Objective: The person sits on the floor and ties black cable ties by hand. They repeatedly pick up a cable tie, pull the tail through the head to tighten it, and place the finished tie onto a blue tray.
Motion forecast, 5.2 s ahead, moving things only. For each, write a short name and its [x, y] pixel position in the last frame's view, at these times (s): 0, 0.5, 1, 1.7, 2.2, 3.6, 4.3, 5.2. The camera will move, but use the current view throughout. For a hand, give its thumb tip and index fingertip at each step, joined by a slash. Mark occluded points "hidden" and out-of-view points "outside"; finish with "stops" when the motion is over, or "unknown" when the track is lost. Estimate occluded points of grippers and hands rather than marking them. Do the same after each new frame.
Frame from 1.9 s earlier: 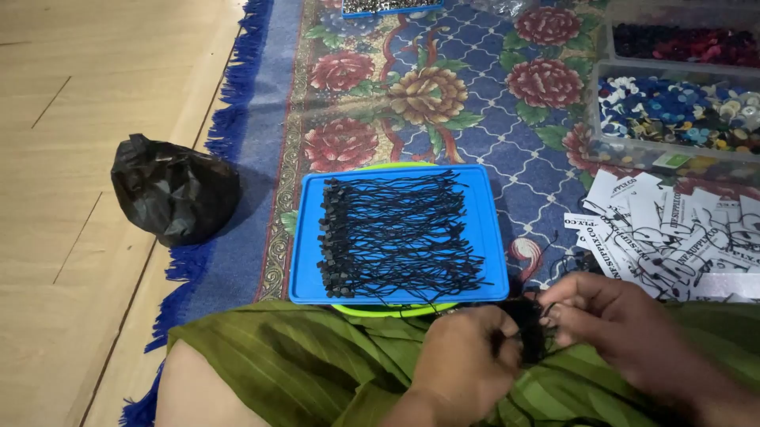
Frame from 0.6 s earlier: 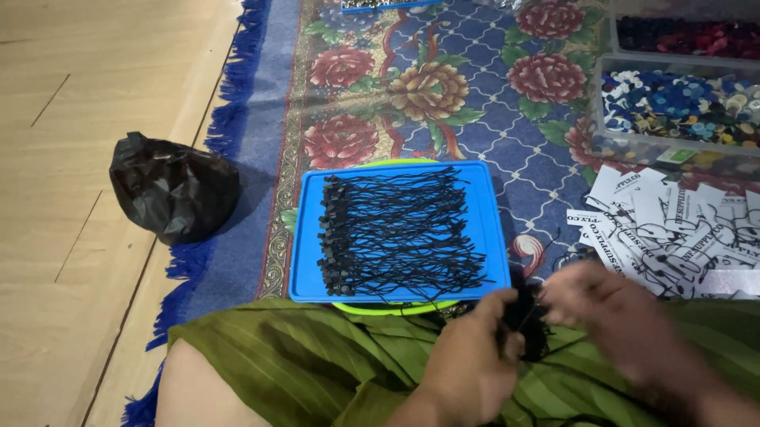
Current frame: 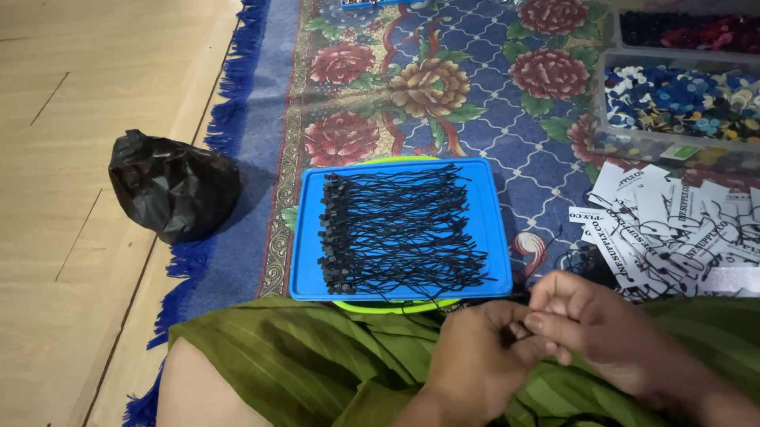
black string tie: [525, 326] [478, 289] [407, 216] [384, 172] hidden hidden hidden hidden
black string tie: hidden hidden hidden hidden hidden [526, 334] [542, 305] [497, 286]
left hand: [544, 349]/[545, 345] [429, 271]/[433, 268] [332, 210]/[337, 212] [321, 174]/[320, 177] [421, 238]/[425, 234] [506, 334]/[509, 334] [492, 355]/[477, 359] [411, 306]/[423, 296]
right hand: [534, 328]/[532, 324] [533, 314]/[522, 321] [489, 229]/[486, 227] [452, 175]/[446, 171] [520, 311]/[518, 307] [547, 343]/[539, 356] [563, 309]/[555, 323] [581, 297]/[574, 299]

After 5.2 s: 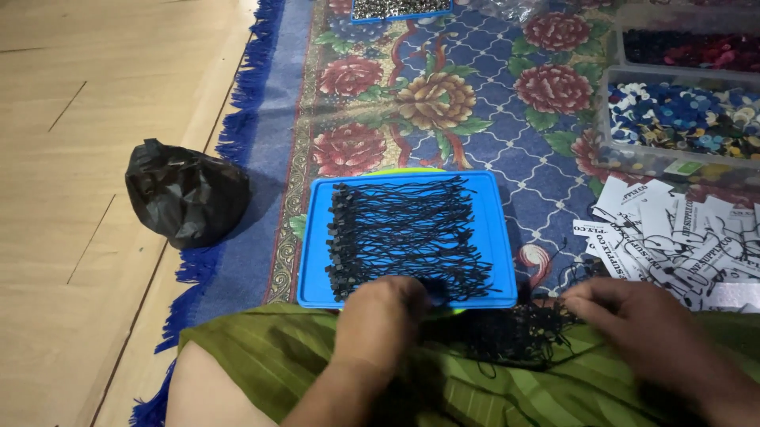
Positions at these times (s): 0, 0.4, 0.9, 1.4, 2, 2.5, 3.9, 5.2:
tangled bundle of black ties: [513, 333] [513, 333] [513, 333] [513, 333] [521, 335] [528, 336] [507, 338] [507, 338]
black string tie: [493, 298] [437, 246] [389, 177] [389, 173] hidden hidden hidden hidden
black string tie: hidden hidden hidden hidden hidden [555, 313] [399, 212] hidden
left hand: [409, 317]/[421, 307] [357, 247]/[358, 243] [325, 176]/[325, 178] [318, 174]/[318, 178] [508, 314]/[511, 305] [504, 343]/[510, 351] [332, 214]/[334, 214] [436, 246]/[433, 249]
right hand: [575, 308]/[568, 310] [523, 268]/[519, 253] [456, 189]/[453, 185] [472, 179]/[463, 169] [529, 338]/[514, 348] [600, 303]/[589, 319] [470, 223]/[465, 221] [516, 315]/[522, 314]

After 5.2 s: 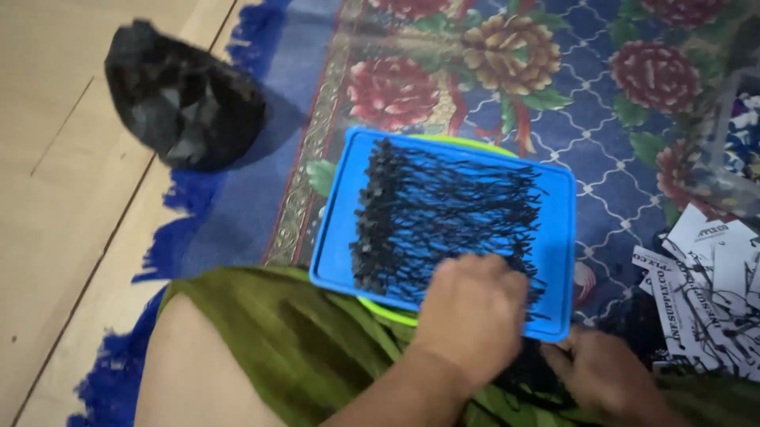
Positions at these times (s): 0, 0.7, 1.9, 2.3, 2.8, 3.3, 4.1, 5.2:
tangled bundle of black ties: [528, 370] [528, 370] [528, 370] [528, 370] [528, 370] [528, 370] [566, 374] [542, 367]
black string tie: hidden hidden [532, 306] [482, 205] [455, 174] hidden hidden hidden
left hand: [518, 300]/[510, 301] [569, 416]/[568, 395] [439, 274]/[439, 272] [394, 187]/[395, 180] [379, 165]/[383, 166] [466, 237]/[465, 227] outside outside
right hand: [553, 358]/[556, 355] [580, 397]/[589, 411] [628, 348]/[612, 355] [580, 240]/[570, 238] [542, 199]/[536, 190] [583, 353]/[581, 356] outside outside

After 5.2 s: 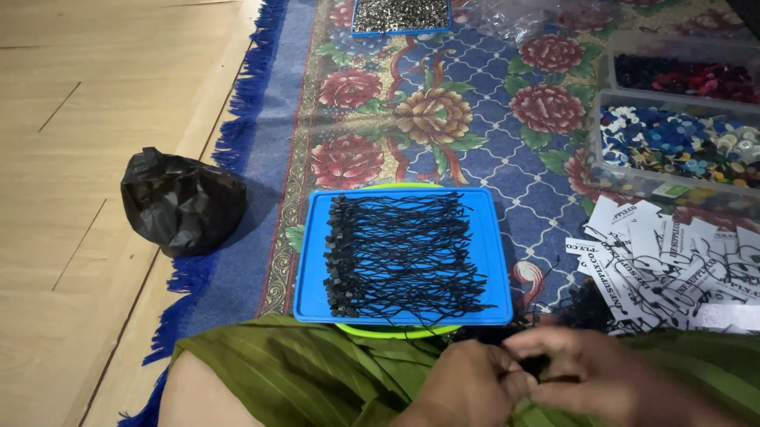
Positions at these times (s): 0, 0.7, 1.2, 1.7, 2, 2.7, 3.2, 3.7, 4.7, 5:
tangled bundle of black ties: [505, 344] [497, 354] [497, 354] [497, 354] [497, 354] [490, 347] [509, 354] [491, 352] stops
black string tie: [518, 368] [497, 338] [418, 255] [399, 228] [403, 224] hidden hidden hidden hidden hidden
black string tie: hidden hidden hidden hidden hidden hidden [522, 355] [532, 355] [515, 354] [498, 347]
left hand: [520, 388]/[514, 390] [476, 336]/[477, 328] [340, 250]/[346, 250] [336, 225]/[340, 225] [331, 220]/[331, 222] [502, 395]/[502, 370] [499, 374]/[509, 353] [469, 397]/[467, 390] [464, 369]/[462, 371] [482, 370]/[492, 360]
right hand: [539, 398]/[506, 361] [529, 350]/[507, 355] [498, 274]/[490, 268] [466, 240]/[461, 236] [487, 233]/[473, 224] [511, 381]/[506, 383] [542, 378]/[541, 389] [580, 364]/[584, 375] [582, 392]/[558, 349] [502, 379]/[482, 346]

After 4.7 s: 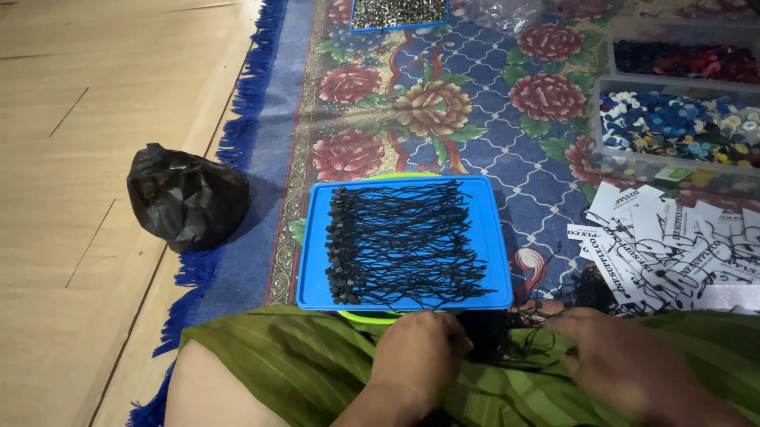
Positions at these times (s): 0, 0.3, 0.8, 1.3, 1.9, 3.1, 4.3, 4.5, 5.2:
tangled bundle of black ties: [489, 337] [489, 337] [489, 337] [489, 337] hidden [490, 324] [513, 329] stops
black string tie: [508, 332] [490, 324] [430, 269] [402, 205] [390, 163] hidden hidden hidden hidden
left hand: [458, 345]/[457, 348] [474, 343]/[484, 335] [362, 258]/[364, 252] [335, 203]/[335, 203] [334, 160]/[338, 160] [497, 347]/[497, 341] [512, 358]/[516, 360] [495, 354]/[505, 347] [511, 351]/[496, 351]
right hand: [574, 367]/[552, 327] [495, 355]/[477, 325] [504, 290]/[495, 286] [472, 218]/[462, 213] [447, 171]/[443, 168] [512, 347]/[503, 350] [541, 347]/[538, 361] [543, 346]/[543, 360] [544, 356]/[516, 316]

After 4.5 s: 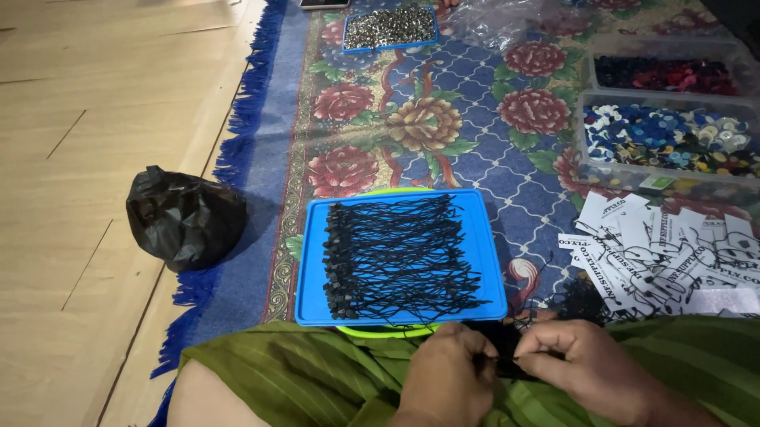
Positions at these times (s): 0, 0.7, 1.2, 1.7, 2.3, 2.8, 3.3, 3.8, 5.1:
tangled bundle of black ties: [501, 346] [501, 349] [498, 345] [500, 349] [503, 347] [492, 348] [479, 346] stops
black string tie: hidden hidden [503, 358] [501, 343] [511, 344] [517, 328] [480, 319] [449, 287] [392, 192]
left hand: [480, 374]/[488, 366] [494, 371]/[480, 371] [492, 369]/[493, 371] [478, 343]/[477, 351] [488, 357]/[495, 364] [459, 348]/[464, 348] [438, 324]/[441, 325] [371, 284]/[377, 282] [315, 199]/[319, 201]
right hand: [526, 364]/[526, 378] [527, 374]/[500, 335] [521, 366]/[506, 368] [529, 355]/[518, 358] [531, 347]/[522, 355] [559, 338]/[557, 301] [527, 336]/[518, 336] [531, 299]/[527, 303] [470, 198]/[461, 184]

